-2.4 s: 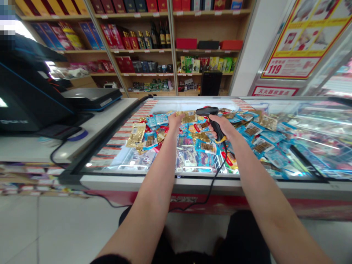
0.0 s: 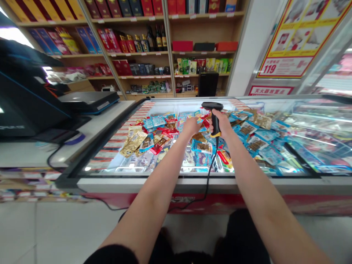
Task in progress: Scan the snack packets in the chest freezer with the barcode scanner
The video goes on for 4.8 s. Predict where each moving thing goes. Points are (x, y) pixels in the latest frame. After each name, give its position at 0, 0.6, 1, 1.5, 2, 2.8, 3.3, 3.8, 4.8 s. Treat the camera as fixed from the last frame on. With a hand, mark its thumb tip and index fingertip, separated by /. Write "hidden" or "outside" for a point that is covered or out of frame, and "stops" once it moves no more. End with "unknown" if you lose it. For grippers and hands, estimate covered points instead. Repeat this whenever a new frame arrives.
black barcode scanner: (214, 114) (211, 117) (207, 119) (204, 122) (204, 123) (204, 120) (207, 119) (210, 117) (206, 120)
red snack packet: (202, 121) (198, 126) (185, 116) (180, 112) (179, 112) (159, 121) (170, 120) stops
blue snack packet: (202, 147) (202, 147) (202, 147) (202, 147) (202, 147) (202, 147) (202, 147) (201, 138) (188, 120)
left hand: (200, 124)/(198, 120) (197, 131)/(199, 127) (188, 121)/(187, 119) (183, 115)/(182, 112) (183, 114)/(182, 112) (161, 125)/(159, 117) (170, 126)/(167, 118) (202, 147)/(202, 133) (187, 124)/(187, 119)
right hand: (211, 108)/(213, 117) (208, 111)/(208, 119) (203, 115)/(205, 122) (199, 122)/(204, 127) (198, 123)/(203, 127) (199, 117)/(201, 122) (204, 115)/(205, 122) (207, 111)/(208, 119) (202, 116)/(205, 123)

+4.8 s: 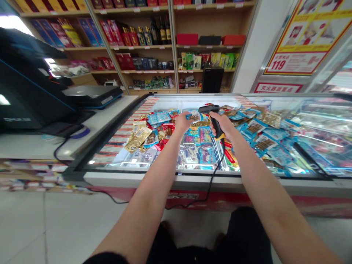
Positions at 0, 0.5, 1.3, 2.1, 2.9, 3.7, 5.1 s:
blue snack packet: (194, 117) (193, 116) (192, 116) (152, 125) stops
gold snack packet: (202, 123) (202, 123) (202, 123) (202, 123) (204, 122) (202, 122) (198, 116)
left hand: (192, 120)/(192, 115) (189, 119)/(190, 113) (187, 119)/(188, 112) (162, 126)/(154, 122) (204, 124)/(197, 120) (201, 127)/(196, 120) (194, 119)/(193, 115)

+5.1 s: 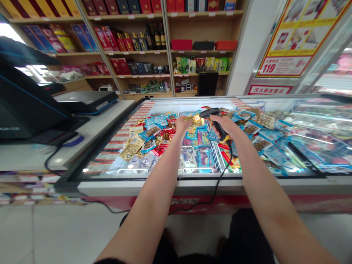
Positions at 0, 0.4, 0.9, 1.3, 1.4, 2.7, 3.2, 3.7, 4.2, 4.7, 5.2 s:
black barcode scanner: (215, 120) (213, 120) (215, 119) (215, 120) (215, 120) (242, 114) (242, 111) (244, 116) (226, 117) (229, 118) (222, 121)
gold snack packet: (195, 120) (193, 120) (191, 118) (191, 118) (188, 118) (166, 131) stops
red snack packet: hidden hidden hidden hidden hidden hidden hidden hidden (207, 123) (210, 124) (198, 118)
gold snack packet: hidden hidden hidden hidden hidden hidden (220, 118) (217, 132) (214, 148) stops
left hand: (191, 122)/(190, 119) (190, 122)/(188, 118) (187, 120)/(187, 116) (188, 121)/(187, 117) (186, 119)/(186, 115) (212, 109)/(208, 107) (224, 112)/(219, 115) unknown
right hand: (210, 117)/(212, 124) (209, 117)/(212, 124) (210, 116)/(213, 123) (210, 117)/(213, 125) (210, 117)/(213, 124) (239, 109)/(238, 115) (238, 107)/(240, 113) (243, 108)/(240, 115) (225, 110)/(222, 117) (229, 111)/(226, 117) (220, 115)/(219, 122)

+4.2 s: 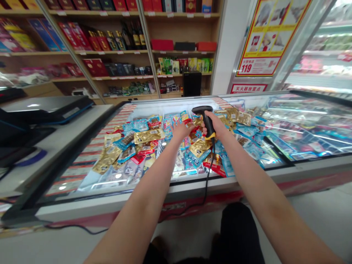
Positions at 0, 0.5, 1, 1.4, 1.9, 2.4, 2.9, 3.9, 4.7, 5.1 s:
black barcode scanner: (206, 118) (210, 118) (203, 122) (197, 126) (197, 127) (198, 127) (199, 126) (219, 113) (216, 115) (207, 121)
red snack packet: (191, 125) (194, 125) (181, 121) (177, 117) (175, 115) (175, 115) (171, 115) (150, 131) stops
blue snack packet: hidden hidden hidden hidden hidden hidden hidden (185, 118) (190, 120) (183, 125)
left hand: (194, 125)/(185, 123) (197, 131)/(194, 128) (180, 124)/(182, 124) (177, 119)/(176, 118) (173, 119)/(170, 118) (173, 120)/(171, 119) (170, 119)/(167, 116) (186, 119)/(184, 116) (191, 118)/(190, 117) (180, 127)/(177, 125)
right hand: (205, 111)/(203, 118) (209, 112)/(207, 118) (201, 116)/(200, 124) (194, 122)/(195, 129) (192, 124)/(197, 133) (192, 124)/(197, 132) (195, 121)/(198, 130) (218, 107)/(216, 114) (215, 108)/(214, 115) (203, 115)/(205, 122)

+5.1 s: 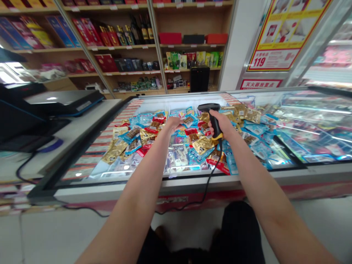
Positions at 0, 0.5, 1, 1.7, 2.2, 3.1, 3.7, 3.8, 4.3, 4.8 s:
black barcode scanner: (212, 117) (207, 121) (206, 123) (206, 123) (208, 121) (222, 112) (230, 108) (230, 108) (229, 109) (214, 117)
blue snack packet: (188, 121) (185, 117) (185, 116) (185, 117) (173, 116) (148, 126) stops
gold snack packet: hidden hidden hidden hidden hidden (207, 119) (211, 116) (211, 116) (206, 112) (190, 113)
left hand: (185, 122)/(182, 121) (182, 118)/(179, 119) (182, 117)/(180, 119) (182, 117)/(179, 119) (162, 114)/(163, 114) (180, 115)/(175, 113) (216, 122)/(206, 116) (215, 122)/(206, 115) (202, 118)/(201, 118) (184, 113)/(185, 113)
right hand: (209, 110)/(210, 118) (202, 118)/(207, 126) (201, 120)/(205, 127) (201, 120)/(205, 127) (202, 118)/(207, 127) (219, 106)/(220, 115) (229, 101)/(228, 109) (229, 101)/(228, 109) (227, 102)/(226, 110) (209, 111)/(212, 120)

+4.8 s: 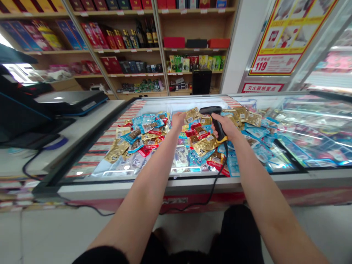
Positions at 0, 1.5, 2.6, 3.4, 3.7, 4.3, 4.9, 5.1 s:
black barcode scanner: (215, 119) (208, 123) (210, 123) (210, 123) (211, 121) (212, 119) (215, 118) (216, 118)
gold snack packet: (191, 115) (176, 118) (123, 126) hidden hidden hidden hidden hidden
gold snack packet: (205, 146) (205, 146) (205, 146) (205, 146) (205, 146) (205, 146) (208, 144) (206, 131)
left hand: (186, 114)/(186, 115) (169, 116)/(169, 115) (148, 136)/(151, 128) unknown
right hand: (210, 113)/(213, 122) (203, 120)/(207, 129) (206, 118)/(211, 128) (205, 119)/(209, 128) (207, 116)/(210, 125) (208, 114)/(211, 122) (212, 112)/(213, 120) (213, 110)/(213, 119)

